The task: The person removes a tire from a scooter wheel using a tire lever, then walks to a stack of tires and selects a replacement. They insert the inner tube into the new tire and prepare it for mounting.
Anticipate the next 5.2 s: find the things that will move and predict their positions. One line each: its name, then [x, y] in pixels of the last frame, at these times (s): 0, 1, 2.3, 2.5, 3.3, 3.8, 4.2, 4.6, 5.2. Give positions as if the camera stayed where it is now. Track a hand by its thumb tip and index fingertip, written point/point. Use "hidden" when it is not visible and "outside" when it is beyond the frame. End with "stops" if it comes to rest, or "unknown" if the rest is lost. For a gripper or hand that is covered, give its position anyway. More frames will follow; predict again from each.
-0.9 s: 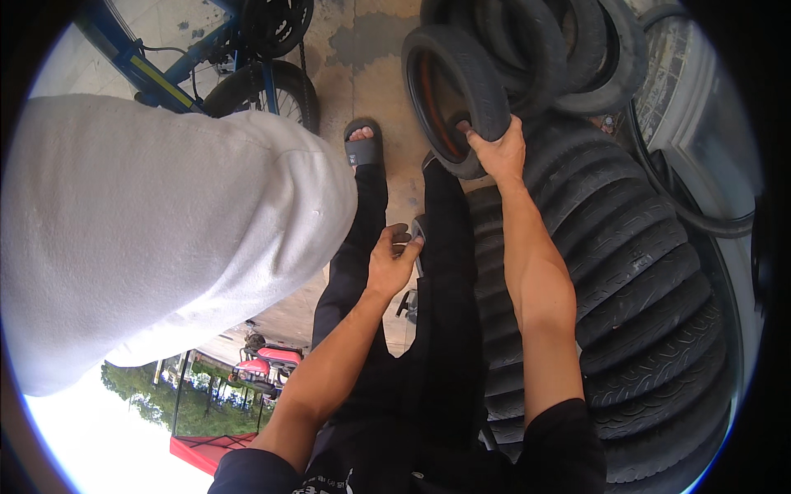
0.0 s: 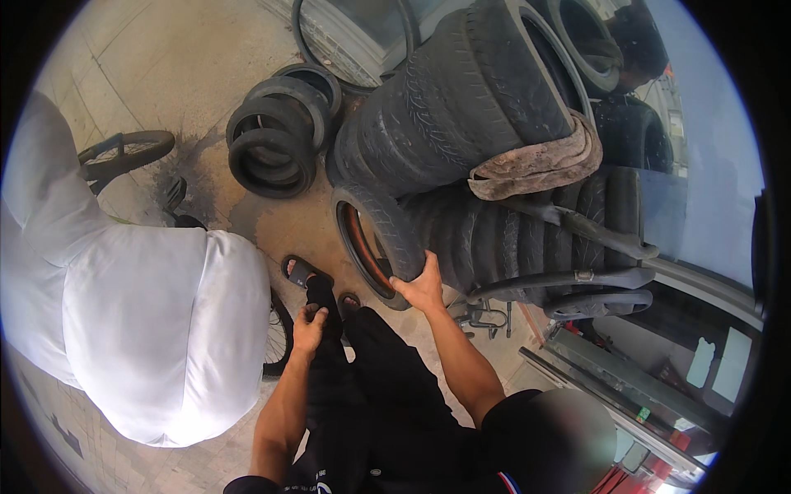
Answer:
black scooter tire with reddish inner lining: [377, 243] [464, 386] [443, 458] [434, 462] [431, 469] [440, 484] [430, 481] [429, 479] [440, 491]
left hand: [323, 311]/[317, 308] [362, 372]/[356, 360] [393, 457]/[396, 433] [390, 463]/[392, 438] [395, 476]/[393, 449] [411, 488]/[408, 458] [409, 485]/[402, 458] [412, 487]/[410, 459] [442, 493]/[449, 459]
right hand: [393, 279]/[427, 250] [471, 401]/[493, 384] [474, 488]/[478, 469] [463, 492]/[465, 475] outside/[436, 486] outside outside/[432, 491] outside/[426, 488] outside

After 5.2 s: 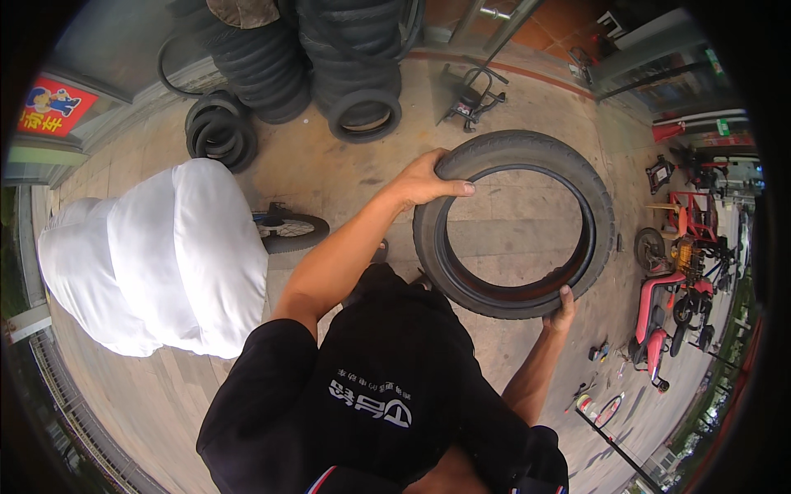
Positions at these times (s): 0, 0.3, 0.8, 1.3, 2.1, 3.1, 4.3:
black scooter tire with reddish inner lining: [514, 225] [506, 221] [504, 218] [507, 216] [506, 210] [507, 211] [445, 283]
left hand: [466, 191]/[451, 157] [454, 202]/[443, 167] [443, 201]/[430, 167] [443, 222]/[438, 160] [431, 168]/[424, 155] [430, 163]/[429, 167] [404, 253]/[395, 265]
right hand: [564, 286]/[562, 269] [557, 276]/[562, 262] [558, 270]/[564, 256] [541, 279]/[555, 253] [572, 263]/[581, 240] [577, 250]/[587, 237] [500, 304]/[497, 304]

